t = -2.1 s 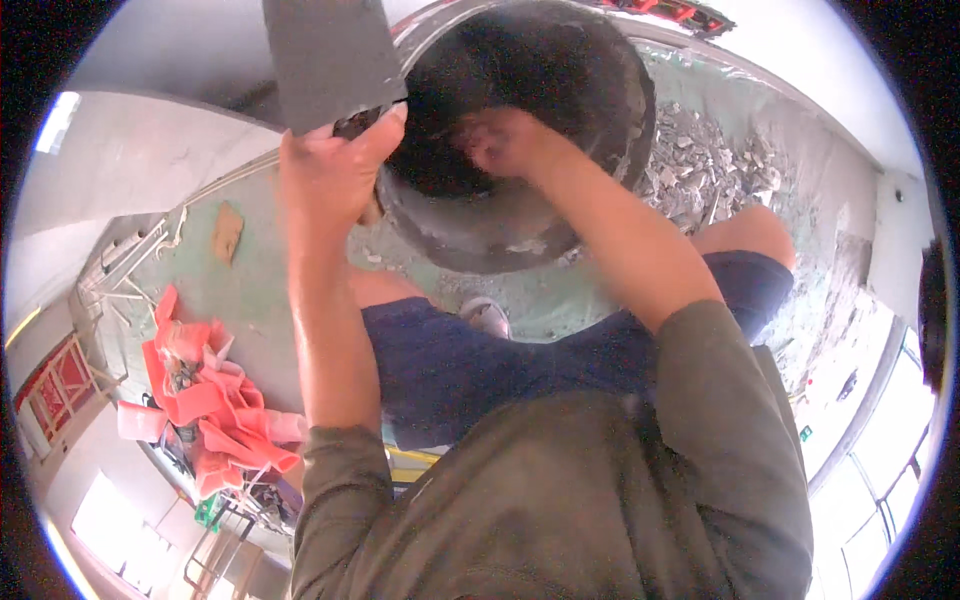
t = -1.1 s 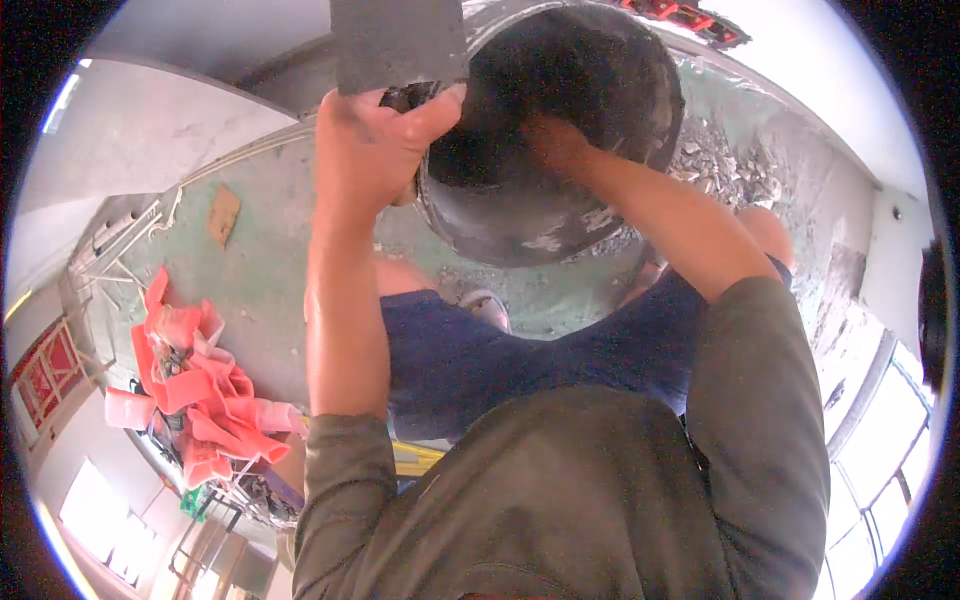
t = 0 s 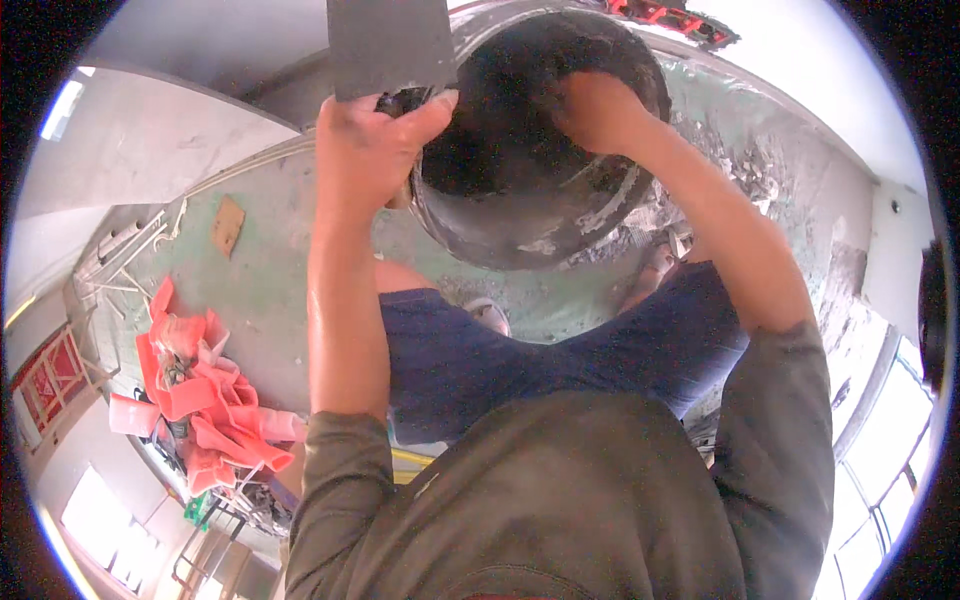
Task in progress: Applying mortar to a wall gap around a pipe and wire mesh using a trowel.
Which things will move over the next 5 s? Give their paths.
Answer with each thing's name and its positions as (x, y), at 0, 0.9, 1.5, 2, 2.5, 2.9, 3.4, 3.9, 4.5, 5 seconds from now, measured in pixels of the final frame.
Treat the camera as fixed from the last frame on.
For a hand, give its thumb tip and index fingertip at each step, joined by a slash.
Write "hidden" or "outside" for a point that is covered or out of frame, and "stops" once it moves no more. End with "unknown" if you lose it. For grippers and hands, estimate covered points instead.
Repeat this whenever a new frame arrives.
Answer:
wide rectangular trowel with light wooden handle: (393, 63) (322, 71) (304, 66) (329, 59) (357, 56) (396, 59) (422, 42) (428, 56) (404, 44) (277, 85)
mortar bucket with black interior: (540, 135) (505, 127) (494, 114) (506, 119) (522, 118) (531, 134) (550, 131) (549, 142) (548, 122) (371, 93)
left hand: (444, 100)/(419, 100) (396, 92)/(366, 96) (372, 80)/(349, 91) (389, 89)/(361, 88) (413, 85)/(388, 88) (450, 94)/(427, 76) (467, 98)/(444, 69) (468, 105)/(444, 72) (448, 96)/(423, 69) (318, 110)/(315, 121)
right hand: (554, 112)/(555, 114) (493, 127)/(494, 127) (499, 147)/(499, 145) (499, 131)/(496, 129) (532, 143)/(524, 140) (558, 156)/(559, 147) (593, 134)/(598, 132) (569, 135)/(576, 133) (510, 157)/(527, 155) (514, 180)/(538, 165)

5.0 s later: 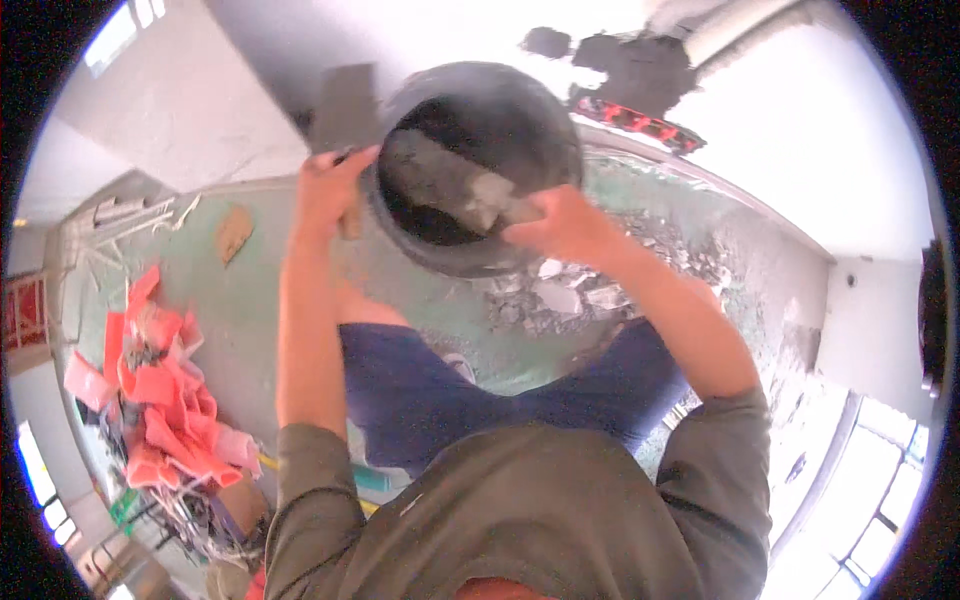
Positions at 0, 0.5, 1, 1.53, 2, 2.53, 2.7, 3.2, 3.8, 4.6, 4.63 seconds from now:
wide rectangular trowel with light wooden handle: (345, 120) (250, 170) (346, 155) (413, 119) (404, 115) (368, 133) (376, 117) (419, 121) (540, 121) (610, 94) (605, 94)
narrow mortar-crusted trowel with dark wooden handle: (458, 186) (407, 176) (438, 116) (451, 104) (461, 64) (423, 131) (463, 159) (689, 170) (644, 152) (631, 138) (633, 139)
left hand: (372, 152)/(362, 161) (274, 183)/(276, 181) (368, 191)/(374, 207) (439, 153)/(450, 153) (420, 167)/(431, 164) (392, 180)/(403, 170) (391, 165)/(403, 156) (443, 166)/(452, 149) (566, 179)/(557, 165) (636, 148)/(618, 117) (631, 149)/(614, 118)
right hand: (511, 239)/(528, 231) (437, 221)/(457, 226) (490, 186)/(509, 198) (496, 209)/(500, 150) (552, 109)/(518, 146) (508, 166)/(485, 203) (540, 199)/(523, 233) (720, 231)/(710, 220) (633, 171)/(634, 181) (620, 165)/(620, 172) (620, 165)/(620, 172)

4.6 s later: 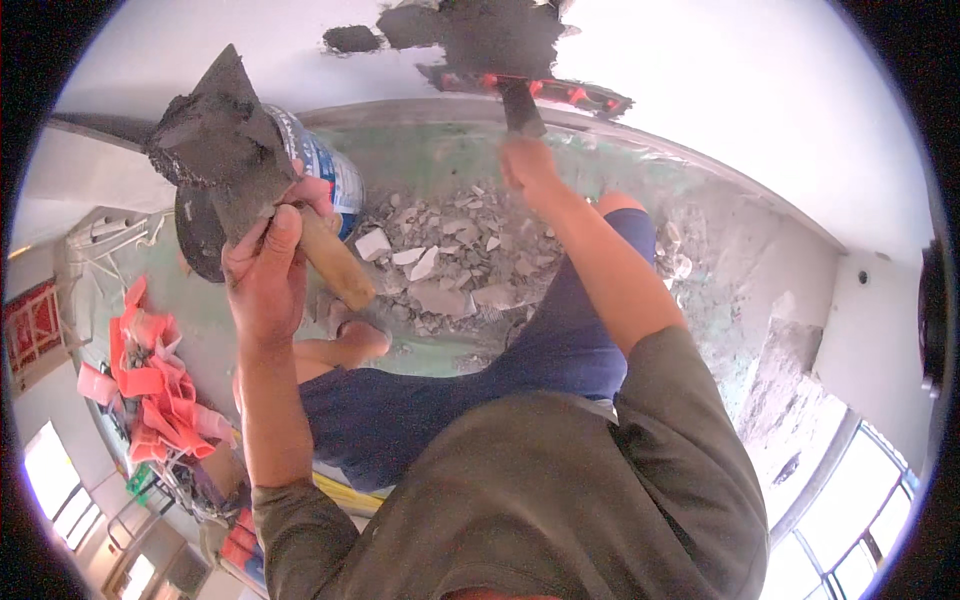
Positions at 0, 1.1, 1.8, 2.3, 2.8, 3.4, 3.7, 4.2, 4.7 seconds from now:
wide rectangular trowel with light wooden handle: (240, 168) (226, 167) (236, 168) (244, 154) (303, 153) (443, 168) (424, 155) (318, 142) (257, 148)
narrow mortar-crusted trowel with dark wooden handle: (521, 111) (533, 104) (531, 110) (535, 109) (518, 111) (517, 127) (457, 129) (436, 158) (503, 135)
left hand: (284, 213)/(295, 164) (260, 205)/(273, 166) (268, 206)/(283, 167) (272, 200)/(289, 162) (339, 187)/(356, 168) (456, 198)/(465, 197) (431, 194)/(444, 192) (341, 189)/(359, 179) (292, 205)/(305, 185)
right hand: (503, 146)/(502, 155) (521, 143)/(528, 142) (522, 150)/(534, 145) (524, 146)/(528, 153) (514, 142)/(511, 150) (535, 174)/(524, 177) (485, 205)/(490, 190) (465, 232)/(474, 212) (497, 162)/(496, 175)

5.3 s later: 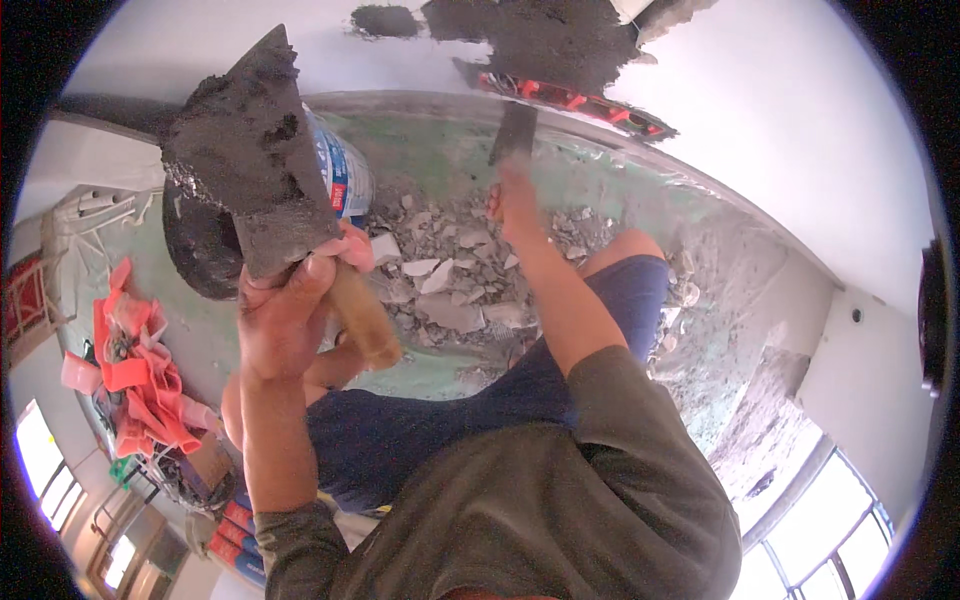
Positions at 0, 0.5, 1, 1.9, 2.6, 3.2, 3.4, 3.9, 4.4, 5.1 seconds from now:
wide rectangular trowel with light wooden handle: (270, 187) (346, 160) (435, 168) (281, 204) (265, 216) (303, 162) (303, 158) (175, 240) (191, 217) (184, 208)
narrow mortar-crusted trowel with dark wooden handle: (514, 138) (524, 159) (515, 145) (508, 157) (503, 153) (470, 108) (396, 76) (268, 165) (234, 165) (209, 206)
left hand: (321, 261)/(334, 242) (384, 231)/(402, 215) (450, 239)/(467, 230) (335, 284)/(353, 257) (317, 294)/(332, 270) (346, 224)/(365, 206) (343, 216)/(361, 196) (212, 259)/(222, 235) (234, 227)/(240, 206) (241, 234)/(232, 223)
right hand: (505, 166)/(502, 177) (537, 221)/(528, 227) (519, 260)/(533, 224) (506, 177)/(496, 191) (501, 182)/(496, 186) (500, 221)/(503, 204) (456, 220)/(465, 175) (367, 239)/(360, 205) (342, 171)/(332, 199) (277, 226)/(268, 265)

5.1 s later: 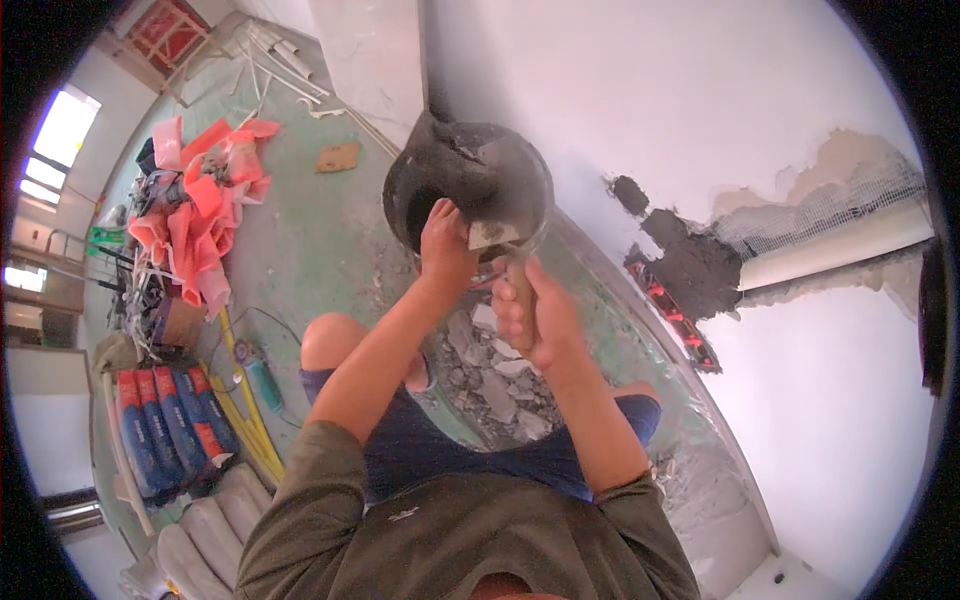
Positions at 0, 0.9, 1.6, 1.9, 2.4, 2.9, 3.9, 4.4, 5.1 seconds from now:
wide rectangular trowel with light wooden handle: (458, 172) (483, 168) (435, 136) (475, 129) (497, 119) (446, 100) (436, 84) stops
narrow mortar-crusted trowel with dark wooden handle: (507, 202) (531, 181) (618, 249) (660, 293) (687, 292) (687, 278) (685, 253) (689, 224) (691, 260)
left hand: (473, 229)/(475, 216) (438, 220)/(449, 201) (436, 193)/(441, 185) (504, 186)/(511, 178) (516, 172)/(526, 157) (457, 158)/(467, 145) (445, 143)/(455, 140) stops
right hand: (533, 257)/(503, 268) (547, 239)/(514, 243) (608, 305)/(580, 304) (634, 327)/(616, 323) (653, 306)/(639, 297) (658, 243)/(651, 247) (643, 216)/(644, 230) (627, 195)/(631, 208) (643, 224)/(647, 236)

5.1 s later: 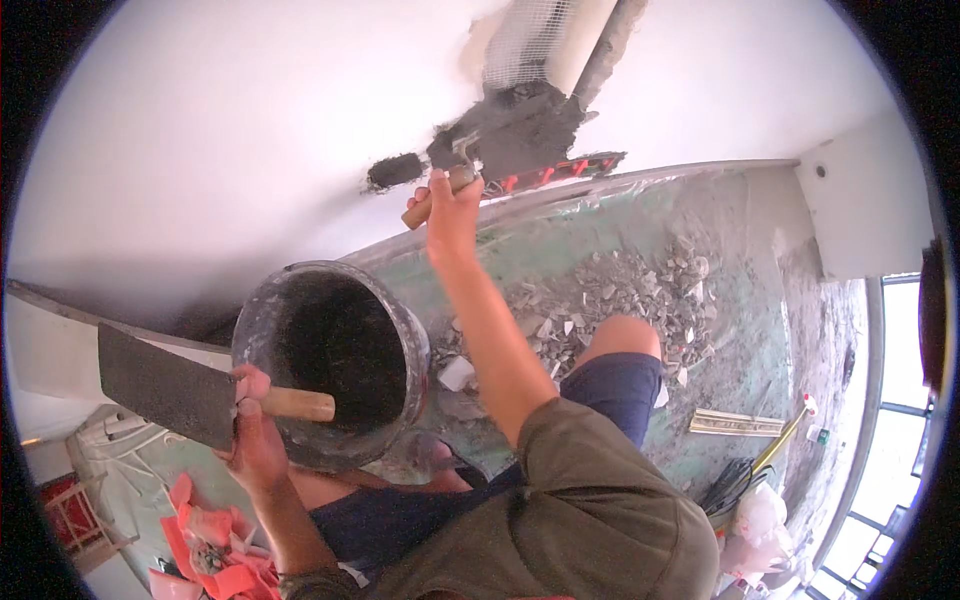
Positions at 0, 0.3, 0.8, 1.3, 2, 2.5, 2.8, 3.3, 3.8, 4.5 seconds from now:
wide rectangular trowel with light wooden handle: (177, 390) (180, 380) (186, 373) (230, 334) (306, 308) (250, 317) (225, 333) (261, 319) (413, 328) (371, 398)
narrow mortar-crusted trowel with dark wooden handle: (502, 135) (496, 133) (474, 122) (468, 136) (311, 288) (487, 186) (441, 154) (394, 190) (529, 222) (496, 156)
left hand: (247, 404)/(242, 381) (251, 400)/(251, 379) (262, 387)/(258, 367) (285, 367)/(288, 345) (326, 362)/(327, 357) (292, 391)/(287, 388) (273, 407)/(271, 402) (301, 386)/(301, 382) (459, 388)/(463, 374) (455, 453)/(458, 447)
right hand: (433, 172)/(448, 174) (430, 175)/(445, 176) (420, 193)/(438, 195) (431, 221)/(443, 219) (423, 346)/(417, 309) (452, 226)/(454, 226) (383, 194)/(380, 204) (398, 255)/(400, 270) (605, 279)/(586, 291) (581, 193)/(576, 169)

